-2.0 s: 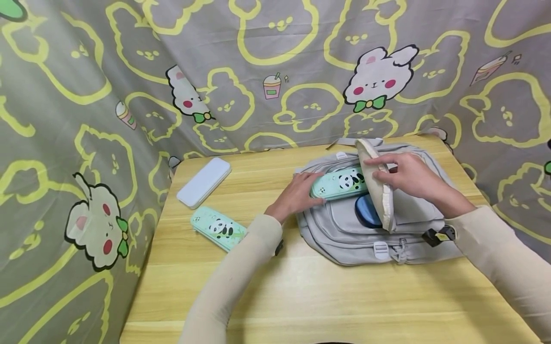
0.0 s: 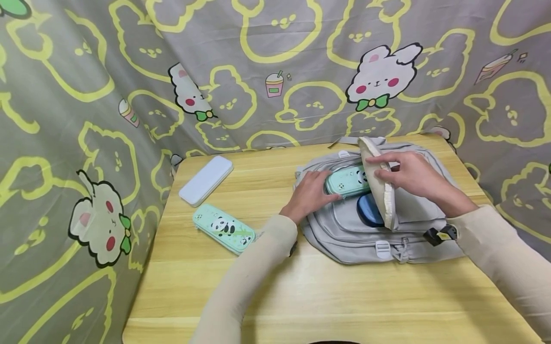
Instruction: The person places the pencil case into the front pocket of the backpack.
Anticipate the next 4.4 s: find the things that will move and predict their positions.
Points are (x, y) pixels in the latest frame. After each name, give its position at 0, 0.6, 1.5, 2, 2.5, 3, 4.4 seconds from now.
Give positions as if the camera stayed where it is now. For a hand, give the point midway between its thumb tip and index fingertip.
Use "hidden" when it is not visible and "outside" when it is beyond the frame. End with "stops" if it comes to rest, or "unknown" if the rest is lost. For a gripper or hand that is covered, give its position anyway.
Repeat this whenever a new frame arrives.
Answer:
left hand: (338, 184) (342, 183) (348, 179) (353, 178) (357, 177) (358, 176) (327, 184)

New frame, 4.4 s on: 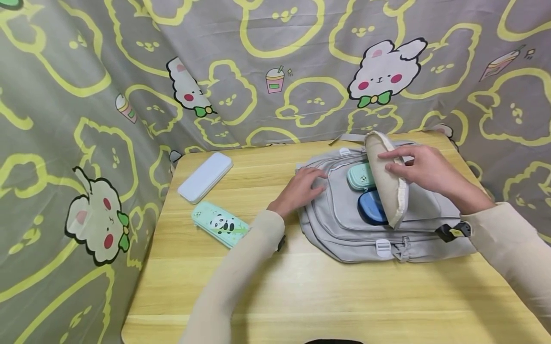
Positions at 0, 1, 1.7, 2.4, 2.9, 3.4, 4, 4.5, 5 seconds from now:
left hand: (327, 182) (306, 185) (291, 185) (280, 183) (263, 184) (244, 189) (227, 195) (219, 201) (213, 205)

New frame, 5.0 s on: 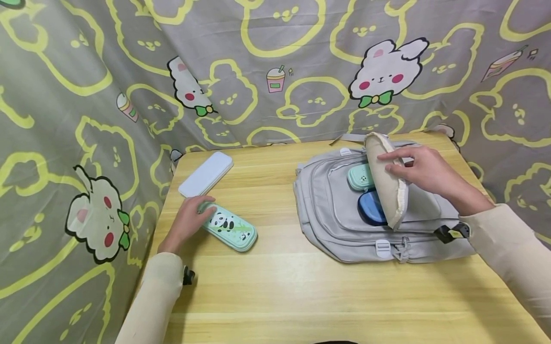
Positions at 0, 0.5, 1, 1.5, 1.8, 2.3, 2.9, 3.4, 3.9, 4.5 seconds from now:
left hand: (213, 204) (211, 205) (210, 205) (211, 206) (211, 207) (209, 210) (207, 220) unknown

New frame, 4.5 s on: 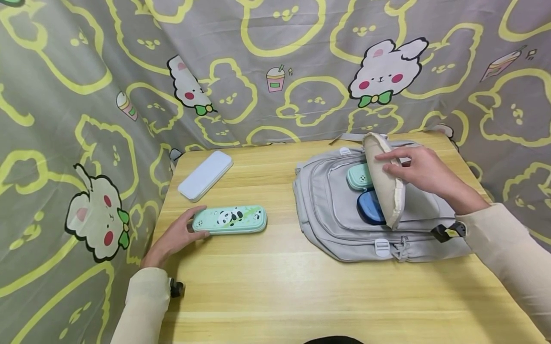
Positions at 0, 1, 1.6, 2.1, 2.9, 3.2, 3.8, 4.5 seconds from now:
mint green panda and bamboo pencil case: (229, 220) (231, 217) (235, 212) (245, 208) (261, 203) (264, 202) (268, 197) (283, 195)
left hand: (206, 220) (206, 221) (210, 218) (219, 214) (237, 208) (239, 206) (244, 202) (259, 200)

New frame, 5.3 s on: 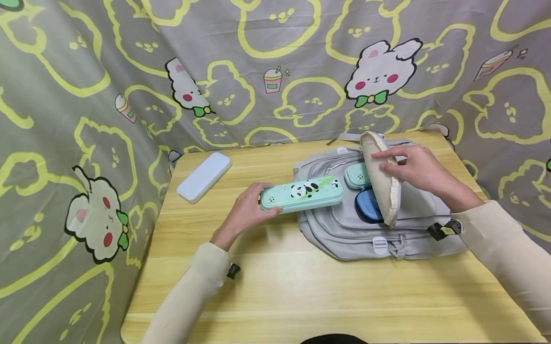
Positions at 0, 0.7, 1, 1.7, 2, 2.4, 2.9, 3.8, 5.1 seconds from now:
mint green panda and bamboo pencil case: (301, 195) (318, 196) (322, 197) (332, 199) (333, 200) (337, 200) (341, 199) stops
left hand: (278, 198) (293, 199) (297, 199) (307, 201) (308, 201) (311, 201) (316, 200) (321, 201) (326, 202)

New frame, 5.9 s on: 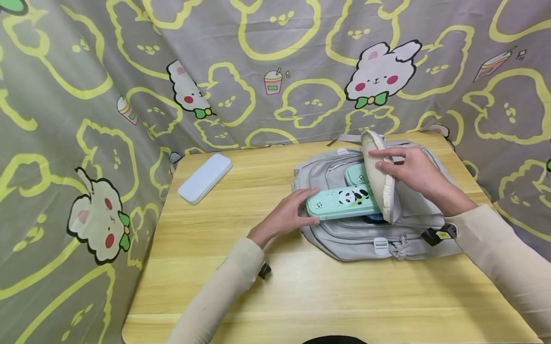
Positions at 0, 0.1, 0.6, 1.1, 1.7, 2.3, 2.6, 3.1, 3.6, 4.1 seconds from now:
left hand: (320, 206) (319, 206) (316, 205) (313, 207) (313, 207) (312, 208) (314, 208) (322, 206) (330, 204) (336, 202)

